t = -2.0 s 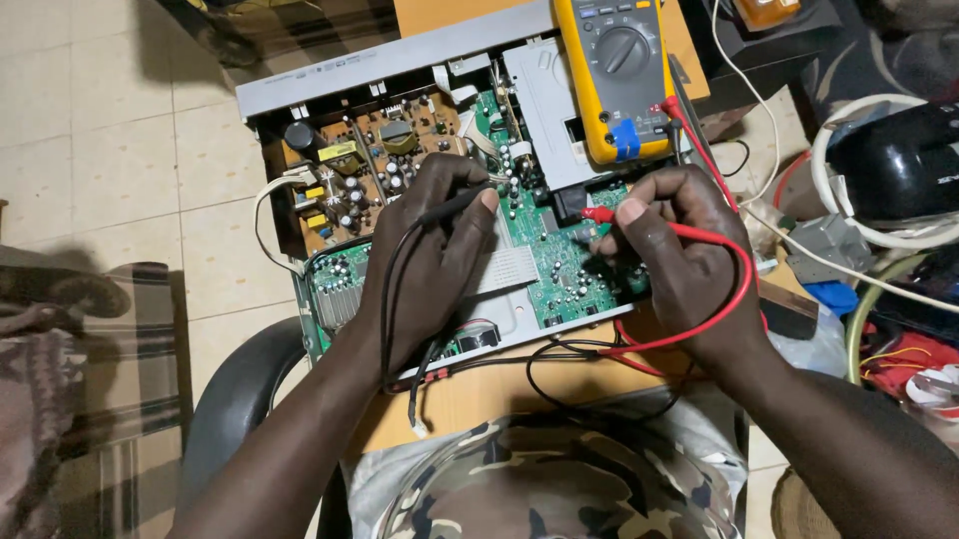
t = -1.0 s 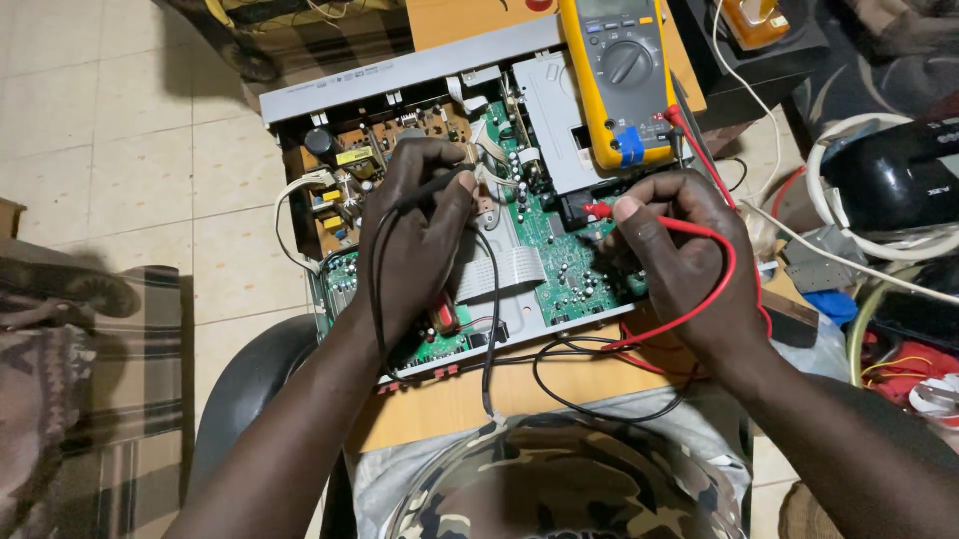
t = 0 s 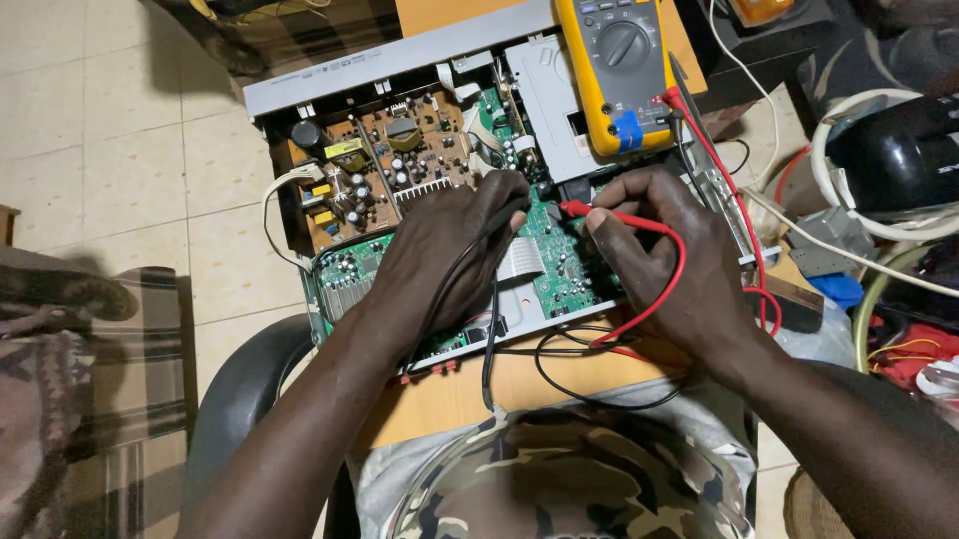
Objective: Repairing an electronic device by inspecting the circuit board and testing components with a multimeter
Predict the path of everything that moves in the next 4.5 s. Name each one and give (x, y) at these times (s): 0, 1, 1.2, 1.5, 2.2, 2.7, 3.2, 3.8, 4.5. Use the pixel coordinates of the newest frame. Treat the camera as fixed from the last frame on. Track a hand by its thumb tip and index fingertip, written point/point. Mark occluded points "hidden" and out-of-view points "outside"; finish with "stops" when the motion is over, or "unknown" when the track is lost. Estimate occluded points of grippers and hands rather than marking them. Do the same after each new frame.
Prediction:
red multimeter probe: (593, 211) (587, 213) (576, 213) (566, 220) (562, 212) (561, 209) (661, 157) (671, 23) (658, 32)
black multimeter probe: (501, 216) (487, 201) (489, 201) (489, 201) (484, 198) stops
left hand: (520, 218)/(520, 194) (508, 207)/(510, 182) (506, 211)/(505, 186) (507, 213)/(499, 199) (507, 201)/(503, 186) (508, 194)/(510, 180) (505, 198)/(504, 185) stops
right hand: (597, 215)/(603, 210) (593, 216)/(596, 212) (586, 230)/(577, 206) (575, 234)/(563, 211) (574, 227)/(559, 206) (573, 228)/(558, 203) (652, 167)/(680, 155) (660, 25)/outside (650, 29)/(655, 2)

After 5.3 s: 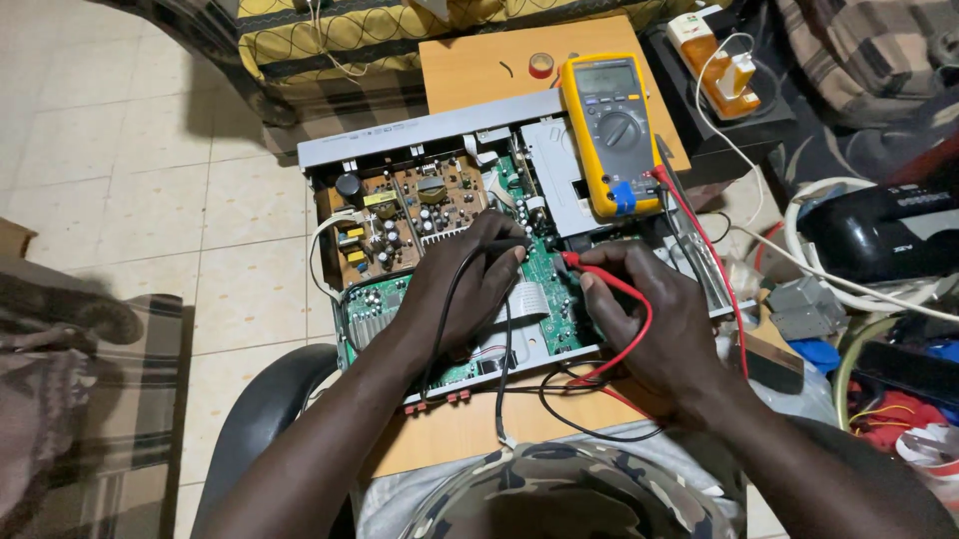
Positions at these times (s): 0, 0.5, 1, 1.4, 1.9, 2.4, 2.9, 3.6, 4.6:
red multimeter probe: (586, 266) (576, 265) (575, 264) (575, 264) (571, 264) stops
right hand: (591, 280)/(585, 261) (580, 269)/(567, 254) (577, 269)/(568, 256) (579, 271)/(568, 255) (577, 271)/(563, 254) stops

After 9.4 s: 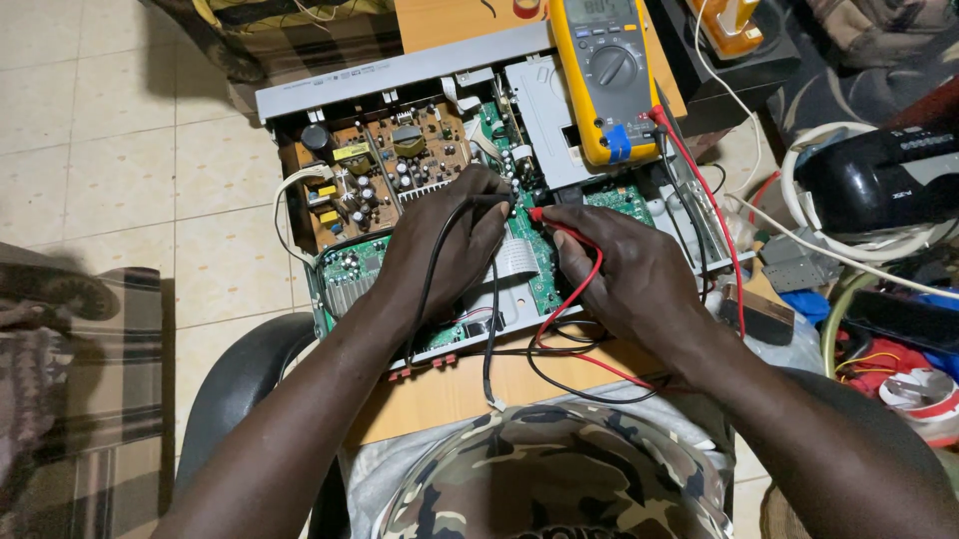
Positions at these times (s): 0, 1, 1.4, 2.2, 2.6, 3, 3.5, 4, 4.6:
right hand: (564, 229)/(542, 211) (551, 223)/(528, 210) (555, 218)/(539, 202) stops

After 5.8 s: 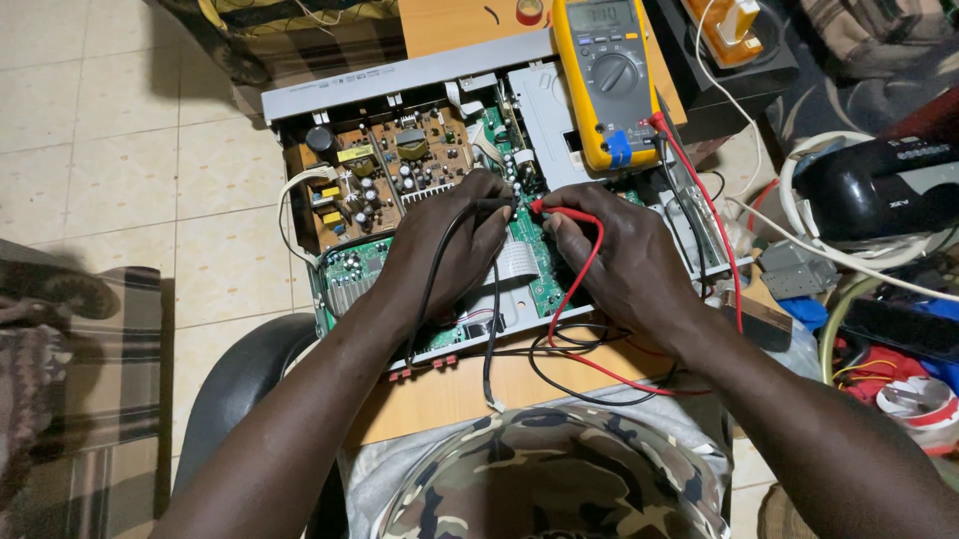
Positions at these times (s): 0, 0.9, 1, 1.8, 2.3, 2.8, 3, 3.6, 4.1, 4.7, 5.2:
red multimeter probe: (556, 210) (556, 211) (556, 211) (557, 215) (554, 215) (554, 215) (554, 216) (554, 216) (554, 216) (554, 216) (584, 199)
right hand: (554, 219)/(539, 203) (555, 218)/(540, 203) (552, 218)/(540, 202) (553, 219)/(542, 207) (551, 220)/(537, 209) (551, 218)/(535, 209) (552, 219)/(534, 207) (551, 220)/(534, 208) (551, 219)/(534, 207) (553, 219)/(537, 209) (594, 200)/(582, 187)

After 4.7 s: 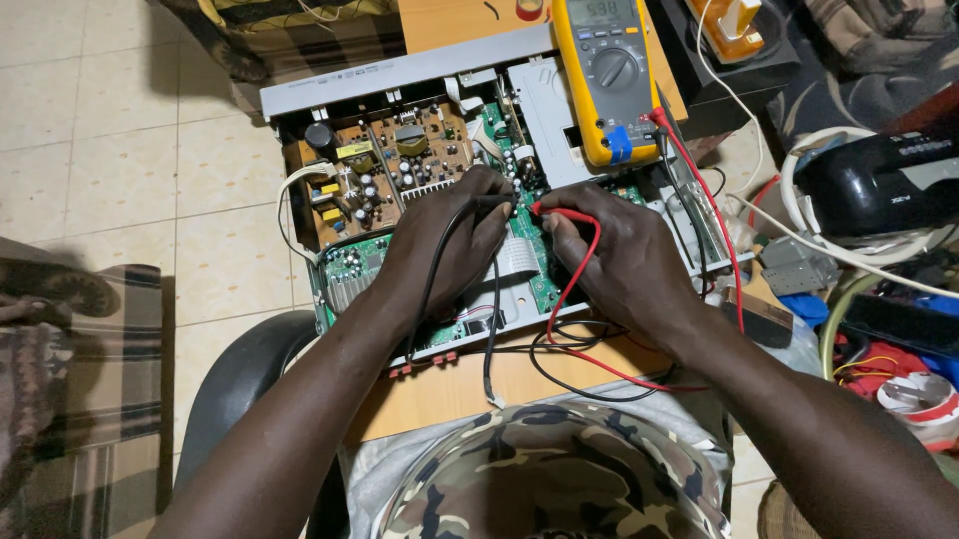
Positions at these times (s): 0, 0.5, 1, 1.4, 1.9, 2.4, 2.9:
red multimeter probe: (554, 211) (585, 194) (598, 174) (614, 156) (646, 204) (642, 185) (627, 187)
black multimeter probe: (491, 199) (483, 192) (483, 193) (485, 198) (482, 199) (477, 190) (469, 161)
left hand: (510, 205)/(506, 190) (498, 194)/(503, 183) (501, 193)/(505, 184) (505, 205)/(509, 199) (494, 214)/(501, 212) (491, 199)/(496, 199) (483, 163)/(490, 148)
right hand: (553, 214)/(537, 204) (595, 195)/(583, 182) (604, 177)/(593, 164) (636, 150)/(624, 147) (690, 151)/(655, 198) (691, 143)/(650, 181) (670, 149)/(631, 182)

